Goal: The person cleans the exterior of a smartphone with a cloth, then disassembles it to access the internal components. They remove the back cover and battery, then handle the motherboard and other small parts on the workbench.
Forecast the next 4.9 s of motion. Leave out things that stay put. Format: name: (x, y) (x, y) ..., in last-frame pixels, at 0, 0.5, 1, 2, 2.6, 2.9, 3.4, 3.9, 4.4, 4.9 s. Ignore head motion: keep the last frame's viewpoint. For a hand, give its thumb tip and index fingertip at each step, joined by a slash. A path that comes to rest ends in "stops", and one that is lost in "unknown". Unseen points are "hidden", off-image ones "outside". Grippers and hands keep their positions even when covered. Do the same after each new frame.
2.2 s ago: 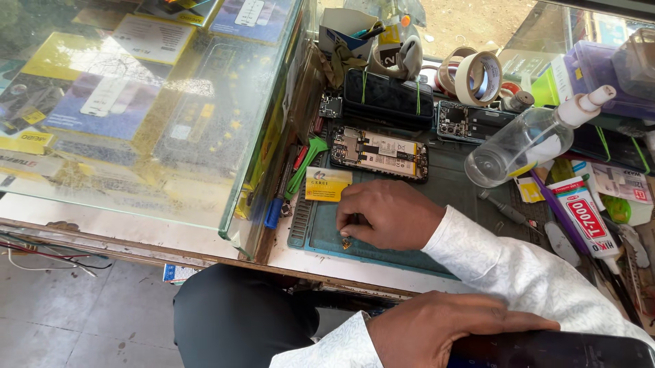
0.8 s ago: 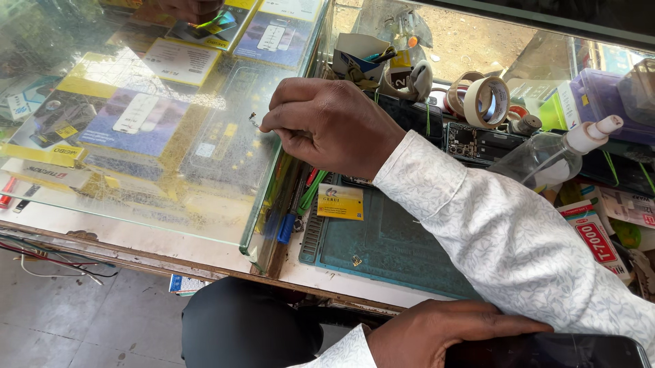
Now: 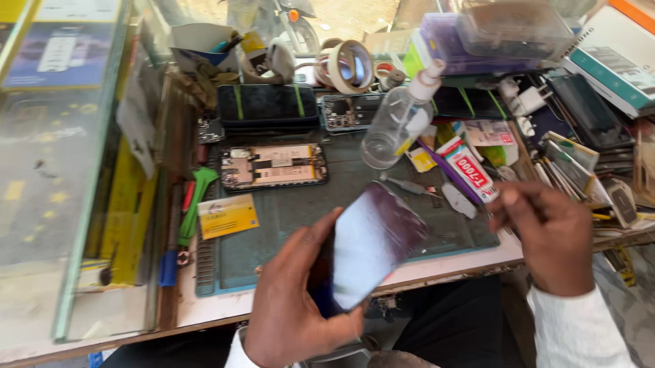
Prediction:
blue smartphone with dark screen: (370, 247) (362, 246) (365, 248) (365, 255) (355, 248) (345, 244) (371, 300) (398, 357) outside outside
grey precision screwdriver: (409, 186) (416, 185) (383, 209) stops
small black SIM tray: (436, 202) (436, 202) (436, 202) (440, 198) (447, 195) (450, 193) (442, 238) (432, 291) (420, 353) (418, 354)
left hand: (355, 306)/(337, 204) (351, 289)/(341, 208) (352, 297)/(341, 212) (348, 309)/(344, 218) (348, 298)/(336, 215) (348, 293)/(332, 215) (341, 317)/(384, 270) (337, 363)/(384, 333) outside/(389, 343) outside/(393, 345)
right hand: (500, 193)/(490, 187) (443, 206)/(450, 198) (436, 210)/(439, 206) (433, 187)/(439, 183) (430, 190)/(435, 185) (432, 193)/(433, 183) (460, 262)/(455, 259) (434, 350)/(421, 344) (431, 365)/(424, 355) outside/(424, 361)

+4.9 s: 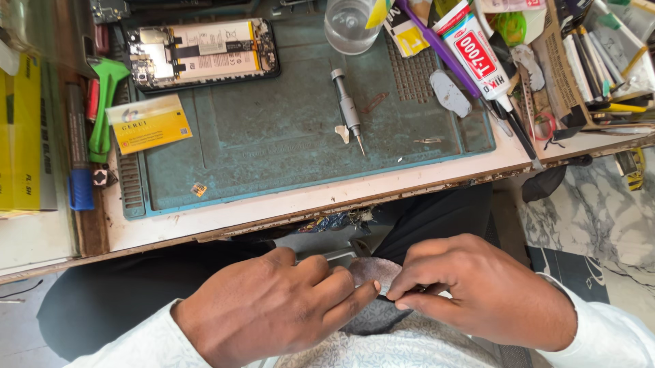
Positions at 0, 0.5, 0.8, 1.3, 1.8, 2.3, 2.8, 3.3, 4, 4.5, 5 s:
blue smartphone with dark screen: (372, 313) (369, 312) (363, 314) (348, 276) hidden hidden hidden hidden hidden hidden hidden
grey precision screwdriver: (348, 109) (348, 109) (348, 109) (348, 109) (348, 109) (348, 109) (357, 103) (449, 94) (436, 92) stops
left hand: (315, 306)/(366, 280) (309, 305)/(358, 275) (312, 306)/(355, 276) (293, 323)/(340, 232) (124, 170)/outside (204, 130)/(193, 48) (188, 124)/(177, 60) (183, 174)/(181, 119) (354, 145)/(350, 142) (350, 225)/(351, 214) (323, 262)/(327, 258)
right hand: (404, 310)/(400, 296) (403, 303)/(405, 285) (401, 319)/(398, 301) (413, 293)/(430, 223) (365, 198)/(375, 160) (360, 217)/(375, 192) (349, 133)/(373, 124) (430, 97)/(449, 76) (416, 175)/(413, 167) (380, 241)/(392, 229) (343, 267)/(334, 256)

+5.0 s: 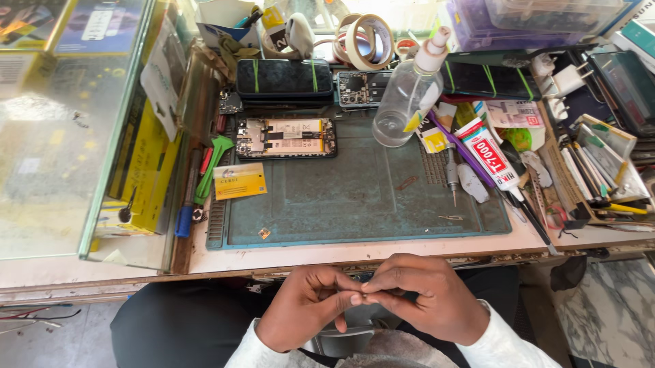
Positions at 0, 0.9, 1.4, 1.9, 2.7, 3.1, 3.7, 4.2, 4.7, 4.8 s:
opened phone with exposed battery: (286, 138) (283, 139) (283, 138) (284, 135) (347, 202) (346, 202) (358, 195) (350, 195) stops
small charging circuit board: (329, 137) (329, 137) (329, 137) (329, 137) (329, 137) (329, 137) (397, 198) (397, 197) (357, 153) (354, 149)
left hand: (359, 295)/(363, 293) (354, 305)/(337, 301) (350, 307)/(334, 303) (350, 308)/(334, 305) (355, 308)/(339, 303) (361, 307)/(345, 302) (371, 225)/(365, 190) (367, 226)/(364, 195) (369, 238)/(366, 226) (364, 238)/(362, 229)
right hand: (377, 298)/(370, 287) (308, 171)/(305, 117) (300, 163)/(289, 107) (299, 161)/(291, 105) (368, 232)/(364, 176) (384, 226)/(379, 163) (403, 212)/(410, 202) (403, 203)/(404, 201) (364, 161)/(369, 157) (360, 156)/(365, 154)

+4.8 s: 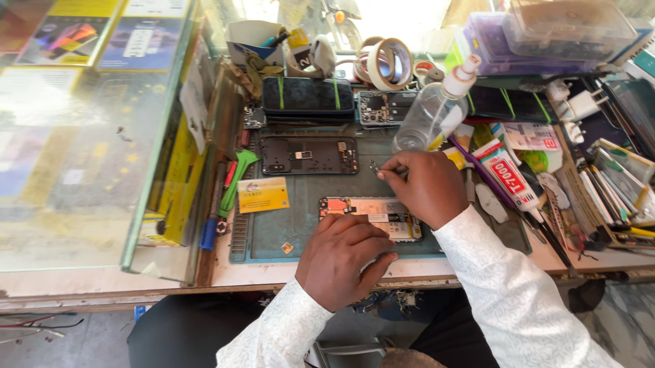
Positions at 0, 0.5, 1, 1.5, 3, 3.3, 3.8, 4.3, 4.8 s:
yellow and white parts packet: (263, 194) (269, 192) (328, 218) (353, 235) (400, 274) (402, 276) (411, 275) stops
left hand: (390, 257)/(386, 248) (259, 202)/(255, 168) (322, 224)/(329, 188) (360, 250)/(352, 178) (401, 275)/(401, 215) (406, 278)/(406, 216) (410, 274)/(419, 253) (403, 269)/(413, 262) (411, 273)/(414, 257)
right hand: (382, 175)/(387, 173) (416, 205)/(414, 196) (380, 232)/(376, 209) (383, 239)/(380, 220) (408, 279)/(409, 257) (418, 265)/(421, 254) (433, 252)/(431, 240) (434, 267)/(425, 240) (432, 250)/(433, 244)

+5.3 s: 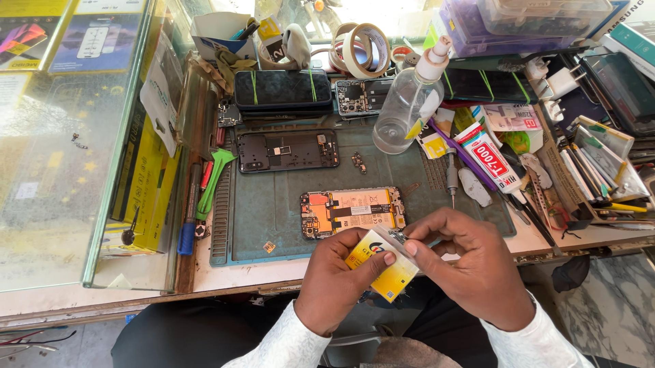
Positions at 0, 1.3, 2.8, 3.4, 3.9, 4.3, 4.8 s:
yellow and white parts packet: (383, 264) (256, 203) (247, 200) stops
small charging circuit board: (398, 236) (426, 233) (408, 224) (404, 231) (416, 216) (411, 201) (403, 201)
left hand: (391, 257)/(391, 247) (259, 197)/(244, 180) (390, 223)/(390, 226) (390, 231)/(394, 222) (390, 224)/(392, 192) (383, 237)/(384, 180) (381, 234)/(384, 181)
right hand: (411, 247)/(413, 241) (436, 243)/(439, 238) (422, 245)/(418, 221) (423, 247)/(421, 230) (428, 232)/(426, 222) (424, 213)/(422, 205) (413, 211)/(413, 204)

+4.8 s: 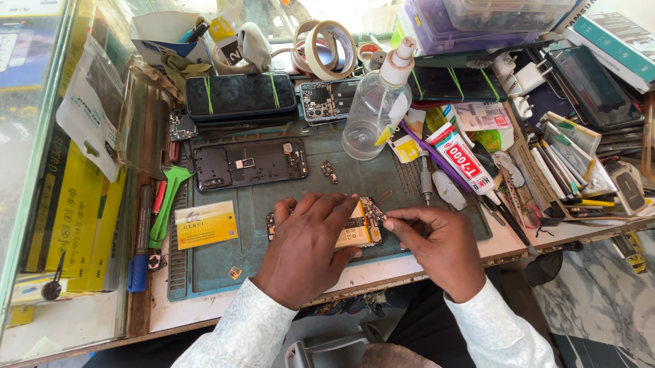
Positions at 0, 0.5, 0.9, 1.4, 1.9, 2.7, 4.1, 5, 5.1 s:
opened phone with exposed battery: (333, 224) (333, 224) (333, 224) (332, 224) (334, 224) (339, 226) (342, 229) (371, 272) (366, 310)
small charging circuit board: (377, 214) (375, 215) (372, 215) (371, 218) (376, 219) (380, 222) (384, 224) (390, 239) (374, 268)
left hand: (354, 254)/(354, 198) (355, 255)/(353, 204) (355, 257)/(352, 205) (356, 258)/(355, 199) (356, 258)/(360, 198) (360, 260)/(365, 201) (364, 264)/(373, 200) (390, 313)/(365, 225) (396, 350)/(347, 255)
right hand: (388, 225)/(388, 216) (385, 224)/(386, 215) (384, 223)/(383, 214) (377, 233)/(378, 216) (380, 237)/(381, 210) (387, 224)/(391, 207) (386, 224)/(386, 217) (401, 255)/(392, 230) (389, 281)/(378, 261)

